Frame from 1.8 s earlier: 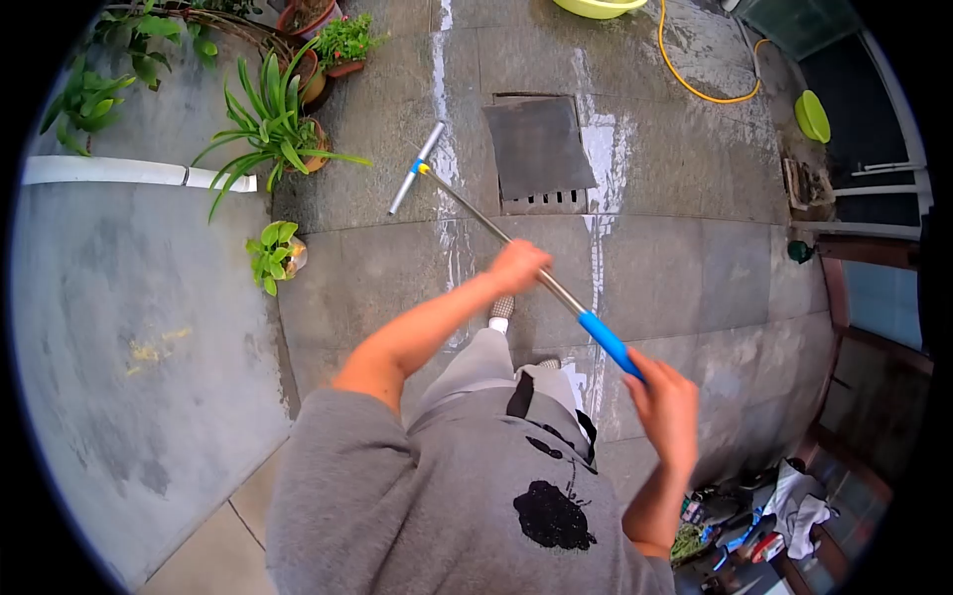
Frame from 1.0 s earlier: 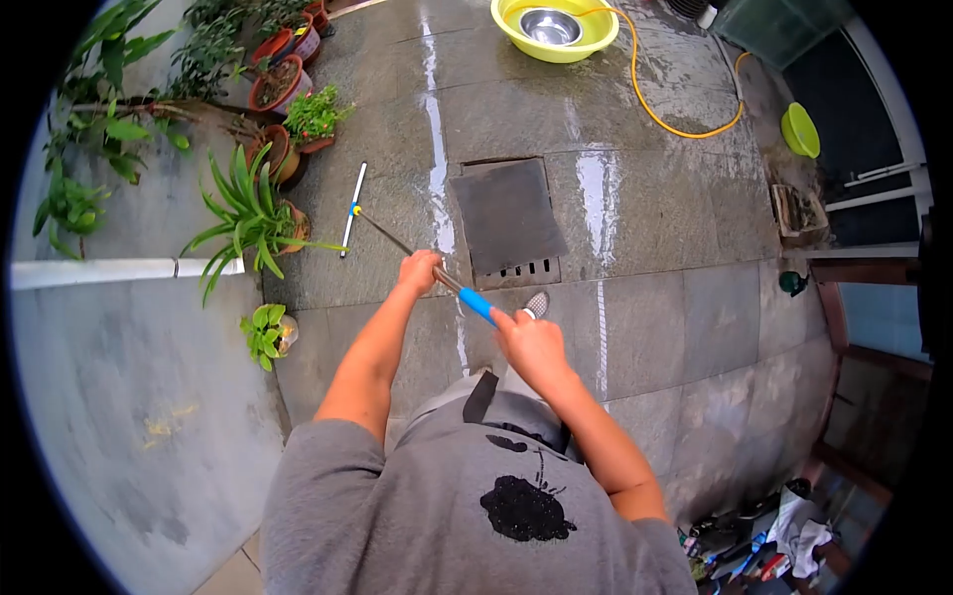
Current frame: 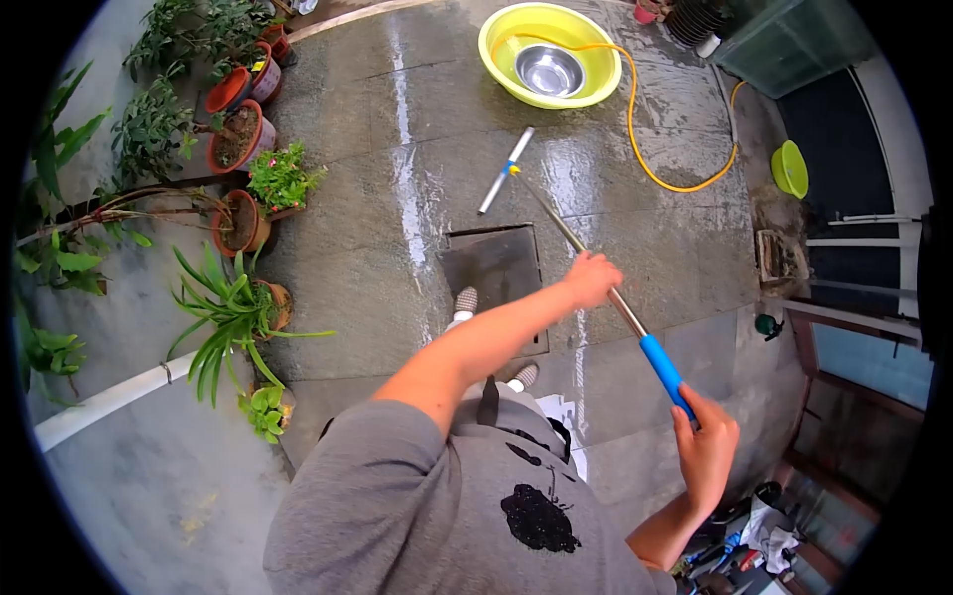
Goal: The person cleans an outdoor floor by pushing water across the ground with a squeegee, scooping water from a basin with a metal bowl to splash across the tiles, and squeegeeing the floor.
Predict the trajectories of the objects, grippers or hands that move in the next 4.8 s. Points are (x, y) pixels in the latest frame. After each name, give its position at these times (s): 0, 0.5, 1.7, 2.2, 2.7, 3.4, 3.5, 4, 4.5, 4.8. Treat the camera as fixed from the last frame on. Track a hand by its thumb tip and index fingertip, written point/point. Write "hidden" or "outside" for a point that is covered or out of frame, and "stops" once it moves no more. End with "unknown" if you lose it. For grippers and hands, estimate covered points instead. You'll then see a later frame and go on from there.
long floor squeegee with blue grip: (584, 253) (416, 187) (514, 18) outside outside (401, 11) (405, 9) (410, 13) outside outside
stainless steel bowl: (549, 71) (549, 71) (549, 71) (549, 71) (549, 71) (558, 53) (568, 44) (547, 57) (503, 19) outside
left hand: (602, 293)/(608, 290) (439, 210)/(441, 206) (504, 52)/(501, 46) outside outside outside outside outside outside outside
right hand: (677, 410)/(687, 387) (505, 265)/(507, 245) (584, 27)/(570, 28) (588, 41)/(583, 52) (582, 69)/(595, 79) (581, 57)/(582, 62) (587, 52)/(593, 53) (569, 61)/(569, 63) (526, 21)/(524, 26) outside

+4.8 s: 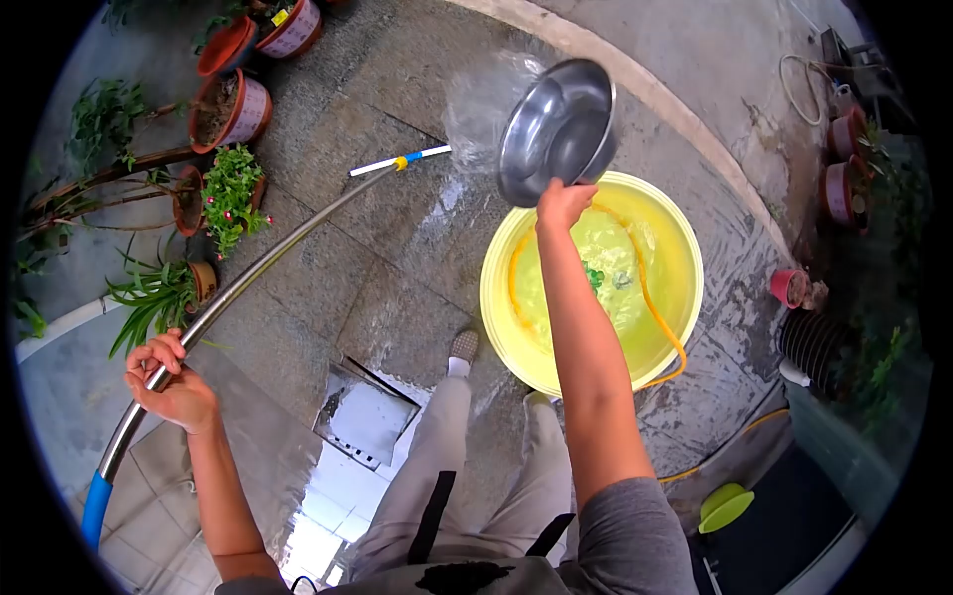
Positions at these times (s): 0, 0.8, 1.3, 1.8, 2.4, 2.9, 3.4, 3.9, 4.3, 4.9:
long floor squeegee with blue grip: (238, 278) (272, 263) (312, 250) (335, 265) (341, 265) (295, 322) (262, 331) (269, 417) (277, 540) (310, 561)
stainless steel bowl: (558, 134) (626, 311) (588, 298) (684, 247) (751, 422) (672, 313) (586, 301) (578, 327) (385, 317) (297, 291)
left hand: (128, 376)/(150, 352) (125, 365)/(151, 339) (135, 359)/(170, 335) (157, 341)/(191, 322) (172, 352)/(203, 335) (188, 383)/(219, 362) (181, 402)/(202, 376) (247, 443)/(257, 431) (278, 561)/(278, 556) (315, 572)/(313, 568)
right hand: (554, 183)/(592, 184) (621, 342)/(644, 346) (599, 343)/(596, 343) (688, 320)/(680, 309) (733, 443)/(733, 449) (675, 360)/(693, 355) (606, 332)/(612, 324) (611, 383)/(608, 374) (417, 376)/(422, 333) (367, 382)/(343, 367)

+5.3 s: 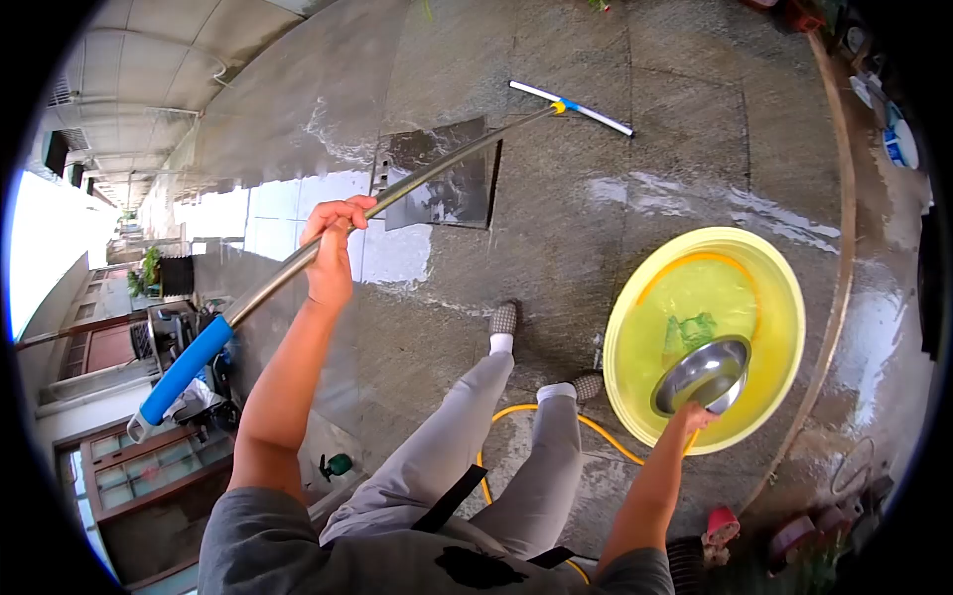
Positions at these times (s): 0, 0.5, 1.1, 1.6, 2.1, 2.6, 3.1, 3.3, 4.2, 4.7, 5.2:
long floor squeegee with blue grip: (380, 204) (388, 239) (325, 277) (317, 277) (338, 272) (382, 262) (417, 265) (400, 260) (316, 267) (317, 264) (461, 300)
stainless steel bowl: (701, 378) (670, 347) (699, 268) (232, 110) (668, 214) (677, 376) (669, 350) (673, 350) outside (687, 249) (622, 392)
left hand: (343, 222)/(354, 215) (350, 261)/(362, 252) (331, 278)/(334, 268) (320, 285)/(322, 271) (336, 284)/(341, 271) (364, 282)/(368, 269) (393, 294)/(396, 279) (379, 285)/(382, 270) (322, 276)/(326, 262) (321, 267)/(326, 252) (484, 342)/(482, 324)
right hand: (703, 398)/(718, 415) (650, 385)/(650, 380) (716, 345)/(723, 332) (258, 112)/(241, 70) (675, 276)/(705, 275) (683, 391)/(698, 405) (660, 389)/(660, 388) (656, 397)/(657, 393) (433, 4)/outside (695, 304)/(701, 301) (467, 528)/(480, 462)

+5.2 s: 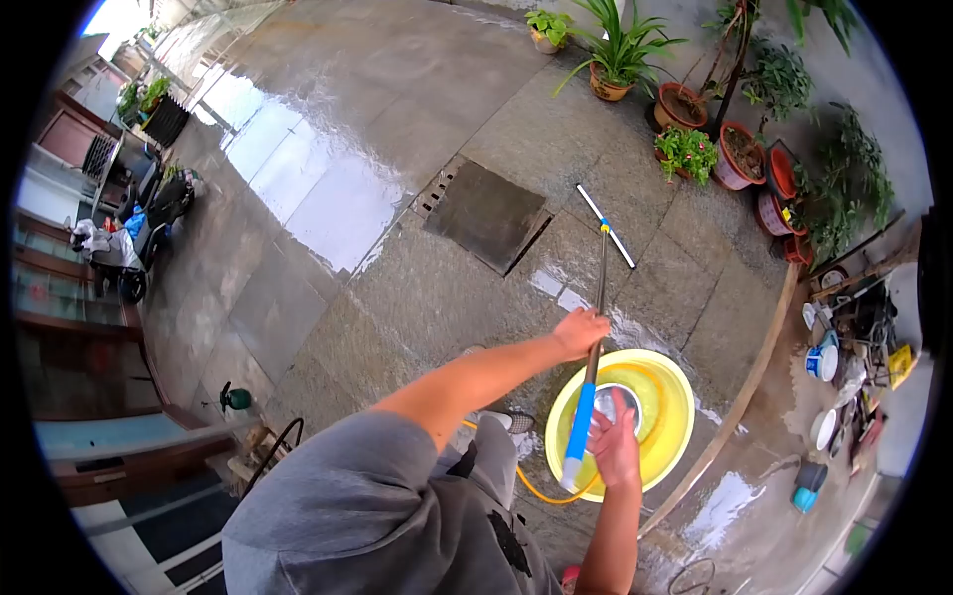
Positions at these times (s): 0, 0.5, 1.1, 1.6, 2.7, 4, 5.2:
long floor squeegee with blue grip: (599, 320) (563, 380) (407, 314) (331, 229) (271, 134) (355, 21) outside
left hand: (601, 344)/(603, 336) (578, 443)/(579, 438) (454, 350)/(453, 348) (379, 249)/(384, 244) (309, 147)/(310, 146) (367, 52)/(371, 51) (514, 26)/(514, 25)
right hand: (634, 410)/(615, 393) (584, 549)/(591, 520) (486, 408)/(487, 371) (374, 276)/(376, 244) (306, 84)/(302, 85) outside outside

